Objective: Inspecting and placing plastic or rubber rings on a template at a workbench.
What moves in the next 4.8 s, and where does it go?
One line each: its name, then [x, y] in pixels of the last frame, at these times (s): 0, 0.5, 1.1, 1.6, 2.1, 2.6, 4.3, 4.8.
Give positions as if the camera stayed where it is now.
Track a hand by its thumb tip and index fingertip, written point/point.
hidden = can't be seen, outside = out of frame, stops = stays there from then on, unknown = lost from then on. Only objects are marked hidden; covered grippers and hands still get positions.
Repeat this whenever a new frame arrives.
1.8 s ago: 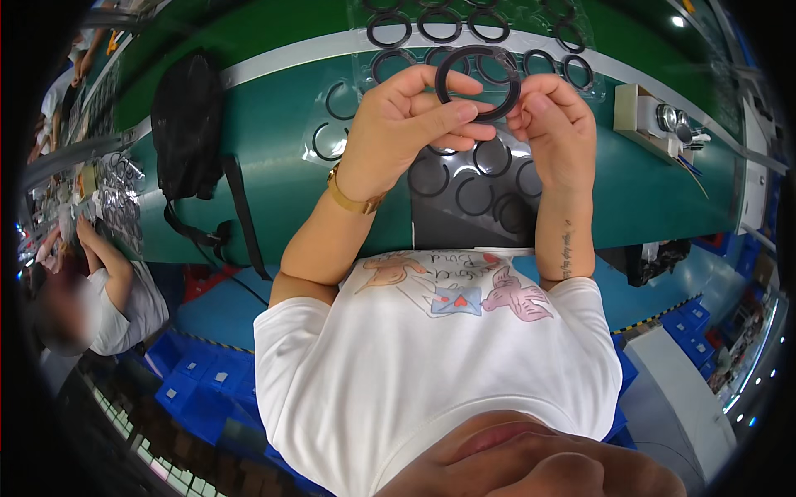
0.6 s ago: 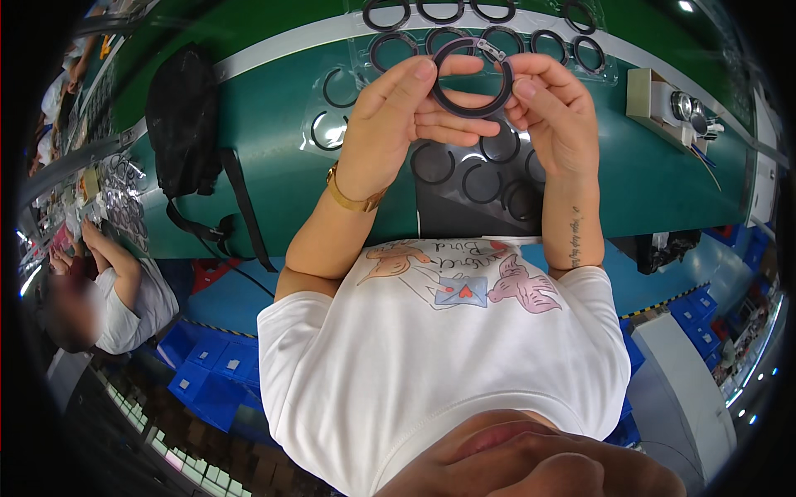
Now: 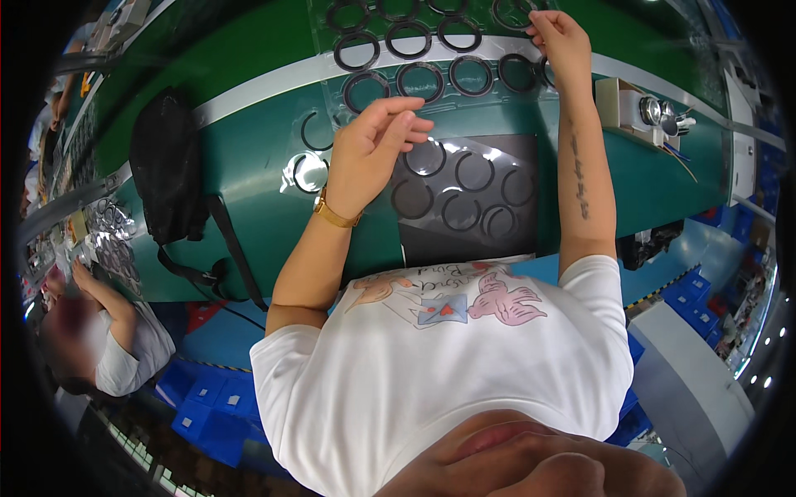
black plastic ring: [515, 11] outside stops
black plastic ring: [459, 35] [459, 35] [458, 35] [462, 45] [432, 118] [432, 120] [458, 34] [458, 34]
black plastic ring: [398, 5] [398, 5] [398, 5] [398, 5] hidden hidden [400, 9] [407, 108]
left hand: [405, 113]/[418, 104] [405, 114]/[416, 104] [409, 115]/[422, 105] [404, 102]/[411, 76] [400, 125]/[406, 96] [385, 123]/[404, 99] [403, 112]/[415, 99] [376, 104]/[392, 95]
right hand: [530, 13]/[526, 17] [491, 4]/outside [462, 49]/[464, 39] [463, 66]/[464, 54] [469, 130]/[459, 98] [471, 131]/[456, 98] [413, 24]/[408, 16] [458, 100]/[454, 71]

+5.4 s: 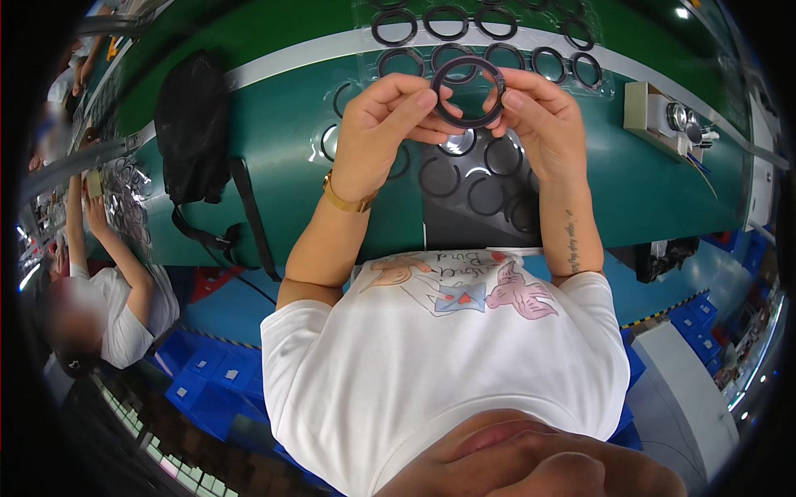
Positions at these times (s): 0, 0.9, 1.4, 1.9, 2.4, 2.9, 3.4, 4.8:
black plastic ring: [469, 92] [459, 92] [467, 86] [470, 89] [482, 91] [476, 106] outside outside
left hand: [421, 92]/[440, 88] [429, 97]/[434, 87] [433, 95]/[440, 84] [428, 92]/[441, 85] [455, 74]/[463, 72] [463, 80]/[461, 90] outside [388, 14]/[386, 7]
right hand: [510, 97]/[494, 75] [593, 3]/outside [507, 97]/[489, 73] [507, 102]/[489, 79] [510, 106]/[495, 87] [505, 118]/[494, 92] [528, 86]/[513, 70] [523, 84]/[504, 79]

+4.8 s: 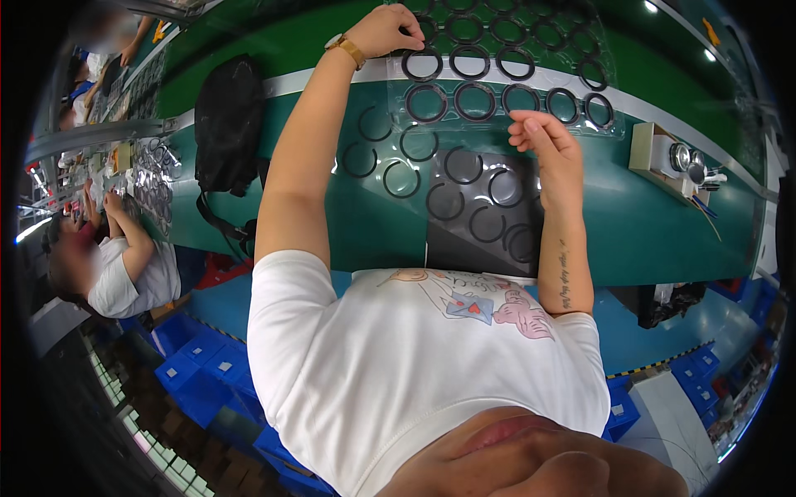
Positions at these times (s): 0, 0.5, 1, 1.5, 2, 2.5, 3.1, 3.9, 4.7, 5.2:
black plastic ring: [418, 30] [509, 118] [505, 135] [502, 137] [502, 137] [501, 137] [497, 156] [482, 155] hidden hidden
left hand: [417, 45]/[416, 38] [500, 145]/[507, 126] [478, 114]/[492, 102] [472, 112]/[487, 104] [472, 114]/[488, 105] [470, 115]/[487, 103] [493, 142]/[495, 121] [487, 124]/[478, 131] unknown
right hand: [529, 120]/[513, 115] [527, 123]/[515, 105] [539, 132]/[513, 117] [543, 133]/[514, 118] [542, 133]/[513, 118] [543, 132]/[515, 119] [515, 144]/[509, 141] [522, 135]/[502, 139] [582, 65]/[586, 65] [580, 61]/[583, 55]

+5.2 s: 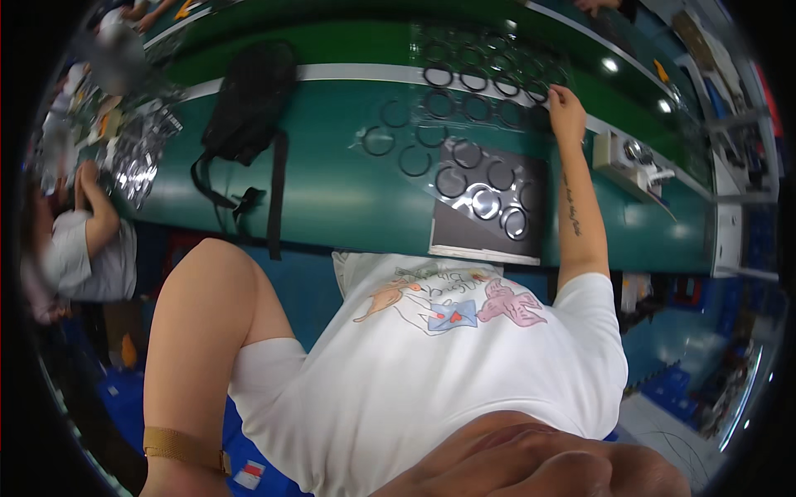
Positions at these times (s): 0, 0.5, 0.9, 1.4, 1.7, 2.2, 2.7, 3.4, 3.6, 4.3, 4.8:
clear tray of black and purple rings: hidden hidden hidden hidden hidden [167, 55] [178, 54] [193, 44] [210, 40] [263, 18] outside
right hand: [552, 90]/[553, 86] [534, 97]/[529, 91] [481, 110]/[472, 108] [327, 114]/[328, 114] [312, 120]/[323, 121] [324, 133]/[329, 133] [249, 29]/[251, 35] [241, 33]/[246, 34] [269, 18]/[278, 16] outside [465, 1]/outside

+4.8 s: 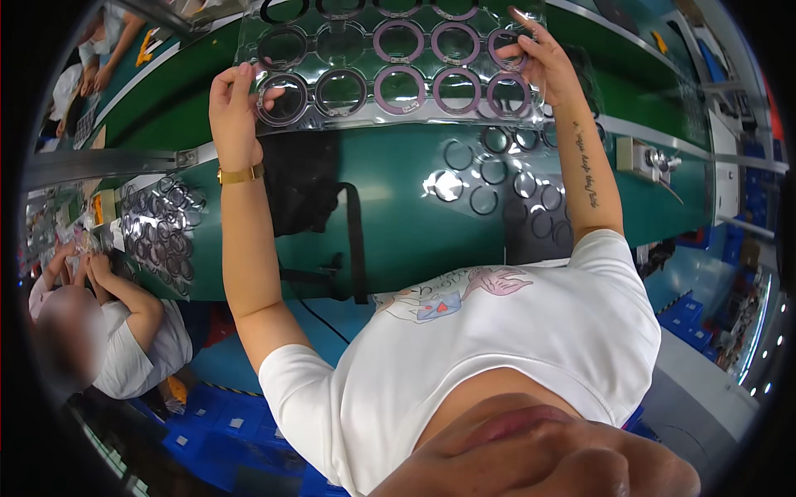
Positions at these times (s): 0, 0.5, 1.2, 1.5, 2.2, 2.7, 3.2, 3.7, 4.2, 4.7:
clear tray of black rings: [547, 106] [547, 106] [547, 106] [543, 98] [539, 68] hidden hidden hidden hidden hidden
clear tray of black and purple rings: [398, 37] [603, 189] [559, 97] [554, 96] [546, 66] [544, 72] [541, 79] [538, 87] stops
clear film with black C-shaped rings: [504, 184] [504, 184] [504, 184] [504, 184] [504, 184] [497, 188] [504, 185] [506, 195] [517, 209] [517, 209]
second clear film with black C-shaped rings: hidden hidden hidden hidden hidden hidden [560, 127] [576, 108] [583, 125] [501, 164]
left hand: [245, 66]/[250, 70] [460, 157]/[453, 154] [458, 97]/[442, 95] [458, 95]/[438, 88] [433, 69]/[425, 56] [459, 218]/[457, 169] [456, 208]/[448, 172] [496, 198]/[489, 169] [540, 151]/[521, 126] [421, 169]/[407, 157]
right hand: [523, 37]/[510, 15] [631, 164]/[625, 136] [591, 91]/[590, 92] [589, 90]/[593, 90] [590, 66]/[593, 59] [546, 203]/[556, 162] [551, 184]/[560, 151] [586, 129]/[580, 122] [607, 172]/[600, 158] [584, 171]/[576, 164]

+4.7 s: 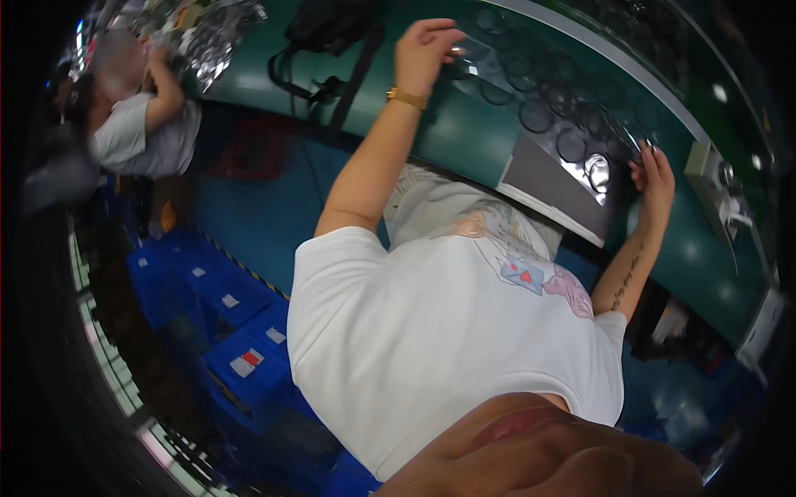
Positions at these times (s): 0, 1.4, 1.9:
clear tray of black and purple rings: [665, 43] [665, 43] [612, 25]
second clear film with black C-shaped rings: [553, 89] [530, 114] [534, 134]
left hand: [455, 33]/[449, 24] [590, 105]/[585, 110] outside
right hand: [646, 150]/[640, 142] [601, 118]/[603, 110] [685, 80]/[705, 79]

